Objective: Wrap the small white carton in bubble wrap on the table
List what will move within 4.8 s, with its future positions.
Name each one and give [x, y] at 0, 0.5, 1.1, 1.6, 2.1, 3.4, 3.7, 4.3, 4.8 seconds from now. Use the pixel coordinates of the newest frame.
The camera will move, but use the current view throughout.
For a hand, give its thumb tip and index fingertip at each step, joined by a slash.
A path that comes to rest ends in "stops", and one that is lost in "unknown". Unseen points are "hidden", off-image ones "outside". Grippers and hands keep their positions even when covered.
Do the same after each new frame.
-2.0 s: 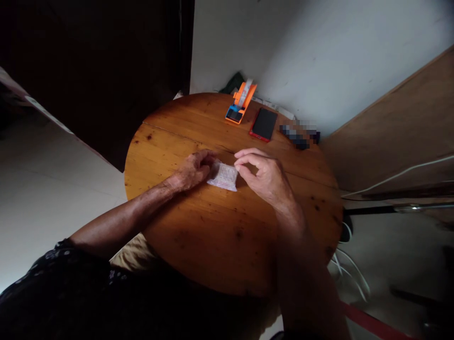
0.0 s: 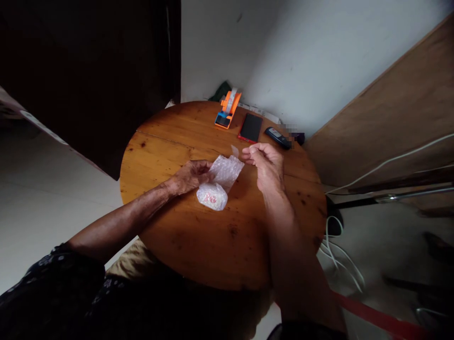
small white carton: [211, 196] [207, 206] [215, 189] [217, 186] [215, 181] [243, 176] [279, 191] stops
pinkish bubble wrap sheet: [221, 181] [211, 187] [221, 172] [227, 171] [220, 171] [214, 178] [216, 179] [207, 179] [214, 179]
left hand: [221, 177]/[215, 174] [219, 168]/[211, 172] [203, 149]/[198, 153] [210, 172]/[208, 168] [192, 158]/[194, 147] [216, 214]/[225, 172] [213, 219]/[226, 185] unknown
right hand: [250, 145]/[249, 149] [212, 171]/[223, 178] [240, 157]/[241, 165] [246, 154]/[247, 162] [251, 156]/[253, 160] [239, 184]/[239, 177] [278, 190]/[286, 172] [192, 177]/[191, 183] [231, 195]/[231, 182]

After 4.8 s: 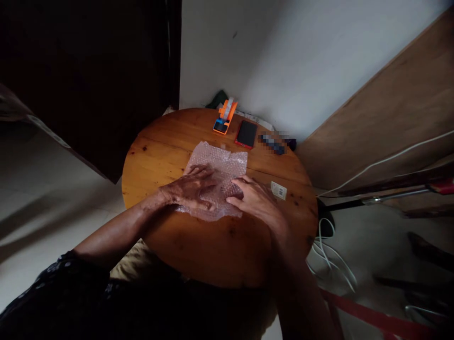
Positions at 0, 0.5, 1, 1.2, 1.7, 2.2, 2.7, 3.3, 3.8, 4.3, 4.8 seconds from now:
small white carton: [278, 191] [278, 191] [278, 191] [272, 191] [209, 177] [230, 173] [225, 175] [219, 180] stops
pinkish bubble wrap sheet: [214, 181] [217, 184] [216, 186] [216, 186] [216, 186] [216, 186] [216, 186] [216, 186] [216, 186] [217, 188] [222, 175]
left hand: [212, 211]/[219, 184] [209, 196]/[216, 180] [223, 225]/[236, 197] [222, 225]/[235, 196] [225, 224]/[234, 197] [212, 184]/[214, 183] [204, 186]/[204, 180] [201, 184]/[204, 180] [201, 183]/[204, 179] [194, 213]/[194, 209] [204, 186]/[204, 188]
right hand: [229, 197]/[229, 185] [233, 204]/[232, 190] [260, 194]/[256, 179] [266, 190]/[266, 178] [211, 165]/[204, 162] [229, 162]/[226, 168] [220, 182]/[220, 167] [218, 189]/[216, 180] [217, 191]/[216, 179] [222, 189]/[217, 173] [232, 170]/[224, 168]

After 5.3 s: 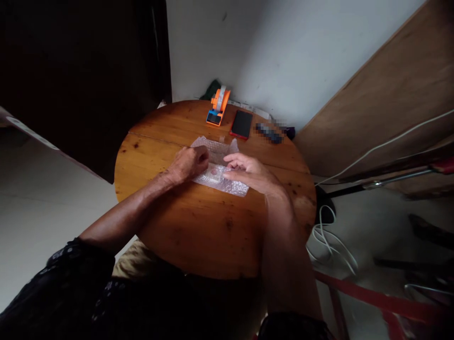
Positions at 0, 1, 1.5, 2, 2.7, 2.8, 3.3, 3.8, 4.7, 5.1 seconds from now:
small white carton: [215, 174] [213, 175] [209, 174] [204, 174] [206, 173] [206, 174] [212, 175] [219, 177] stops
pinkish bubble wrap sheet: [220, 169] [218, 167] [215, 163] [211, 164] [217, 162] [219, 162] [224, 161] [229, 166] stops
left hand: [205, 161]/[206, 163] [211, 168]/[204, 166] [212, 167]/[205, 165] [190, 164]/[194, 158] [194, 168]/[191, 168] [198, 166]/[196, 166] [210, 174]/[216, 175] [215, 180]/[217, 176] stops
right hand: [222, 175]/[221, 162] [223, 169]/[224, 171] [213, 174]/[209, 177] [212, 176]/[203, 173] [209, 176]/[204, 171] [209, 176]/[204, 168] [222, 175]/[209, 151] [242, 163]/[242, 164] [236, 173]/[251, 161] [230, 175]/[241, 160]

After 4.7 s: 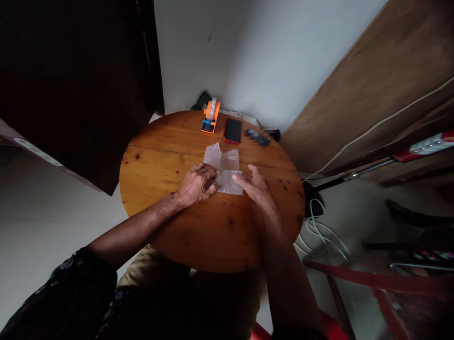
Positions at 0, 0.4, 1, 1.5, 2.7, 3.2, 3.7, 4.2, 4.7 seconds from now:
pinkish bubble wrap sheet: [223, 170] [223, 170] [220, 168] [216, 166] [217, 167] [217, 166] [218, 164] [214, 178] [214, 184]
left hand: [215, 184]/[216, 181] [215, 184]/[216, 181] [216, 184]/[221, 179] [214, 177]/[213, 167] [215, 184]/[222, 177] [215, 184]/[222, 177] [217, 182]/[217, 172] [212, 183]/[212, 166] [209, 185]/[212, 175]
right hand: [233, 176]/[245, 163] [227, 177]/[236, 164] [220, 171]/[227, 157] [217, 182]/[219, 158] [227, 161]/[224, 150] [219, 157]/[222, 156] [219, 157]/[220, 154] [220, 182]/[215, 182] [217, 189]/[210, 181]

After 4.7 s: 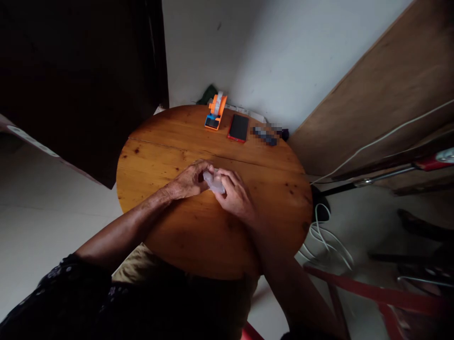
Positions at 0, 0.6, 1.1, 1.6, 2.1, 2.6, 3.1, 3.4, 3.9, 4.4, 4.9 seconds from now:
left hand: [209, 184]/[214, 174] [216, 181]/[216, 179] [216, 182]/[219, 175] [218, 182]/[219, 175] [219, 182]/[220, 177] [217, 178]/[217, 176] [214, 172]/[217, 174] [214, 171]/[216, 171] [215, 172]/[217, 174] [215, 171]/[216, 174] [203, 165]/[207, 163]
right hand: [218, 189]/[210, 180] [220, 181]/[220, 181] [217, 185]/[217, 171] [221, 180]/[221, 179] [221, 170]/[218, 173] [222, 172]/[216, 173] [222, 177]/[212, 176] [221, 180]/[212, 179] [223, 183]/[216, 183] [227, 178]/[221, 173] [235, 170]/[233, 163]

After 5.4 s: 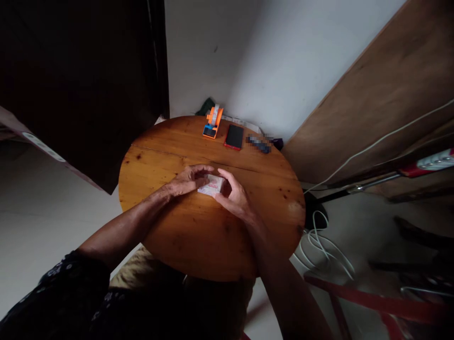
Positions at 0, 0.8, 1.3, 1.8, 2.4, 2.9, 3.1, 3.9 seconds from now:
small white carton: [211, 185] [212, 190] [216, 191] [222, 190] [212, 200] [212, 188] [213, 188] [214, 178]
pinkish bubble wrap sheet: [211, 185] [212, 189] [217, 184] [224, 179] [214, 186] [219, 174] [219, 177] [217, 170]
left hand: [211, 183]/[214, 171] [213, 181]/[214, 170] [218, 193]/[219, 163] [224, 184]/[221, 172] [212, 173]/[215, 168] [201, 161]/[201, 157] [213, 178]/[208, 166] [194, 163]/[192, 151]
right hand: [215, 193]/[216, 169] [219, 181]/[217, 181] [223, 163]/[222, 166] [237, 155]/[234, 158] [215, 170]/[228, 183] [237, 166]/[235, 173] [234, 169]/[231, 172] [236, 162]/[238, 154]

